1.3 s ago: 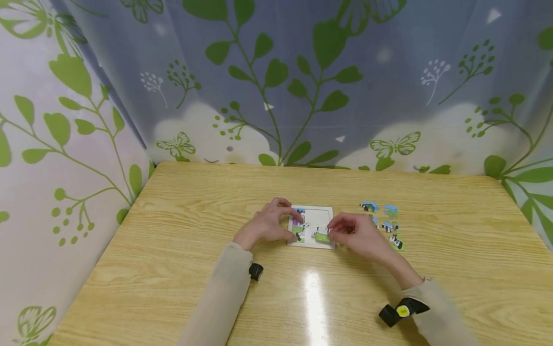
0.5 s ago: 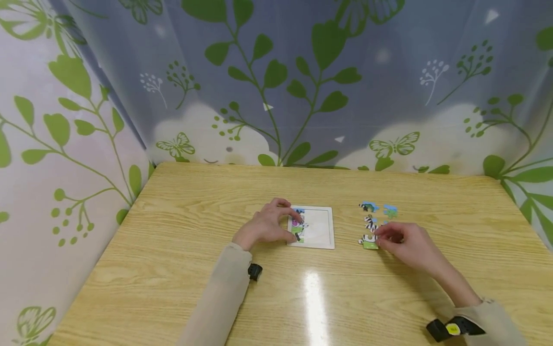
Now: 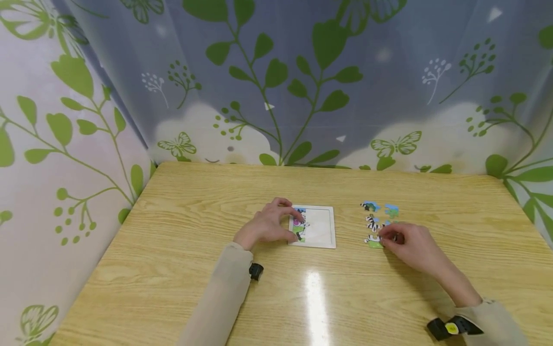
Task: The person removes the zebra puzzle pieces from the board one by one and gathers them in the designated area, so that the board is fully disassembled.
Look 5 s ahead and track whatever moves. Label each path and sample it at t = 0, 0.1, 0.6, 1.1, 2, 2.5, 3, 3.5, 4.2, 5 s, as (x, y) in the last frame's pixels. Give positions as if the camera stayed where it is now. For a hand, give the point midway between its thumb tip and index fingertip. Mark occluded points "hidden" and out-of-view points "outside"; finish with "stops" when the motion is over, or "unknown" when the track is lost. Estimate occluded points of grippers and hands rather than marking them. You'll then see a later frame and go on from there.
blue corner puzzle piece with zebra ear: (300, 211) (300, 211) (300, 211) (300, 211) (300, 211) (300, 211) (299, 212) (300, 210) (349, 200) (348, 204)
right hand: (374, 235) (374, 235) (357, 227) (321, 217) (303, 217) (303, 217) (303, 214) (305, 210) (350, 201) (346, 204)

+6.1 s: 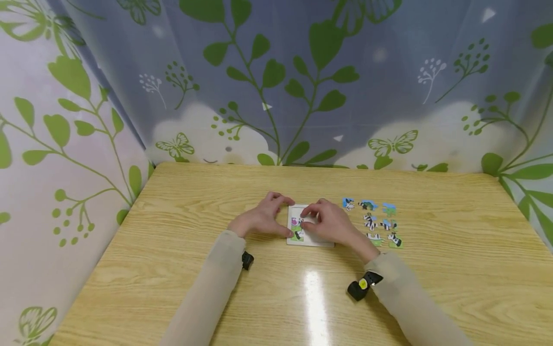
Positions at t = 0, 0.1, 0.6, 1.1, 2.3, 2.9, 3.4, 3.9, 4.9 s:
puzzle piece with pink zebra muzzle: (296, 221) (296, 221) (297, 221) (301, 217) (350, 220) (348, 219) (350, 220) stops
right hand: (301, 219) (301, 219) (301, 218) (306, 213) (351, 214) (345, 214) (317, 224) (306, 229) (306, 226)

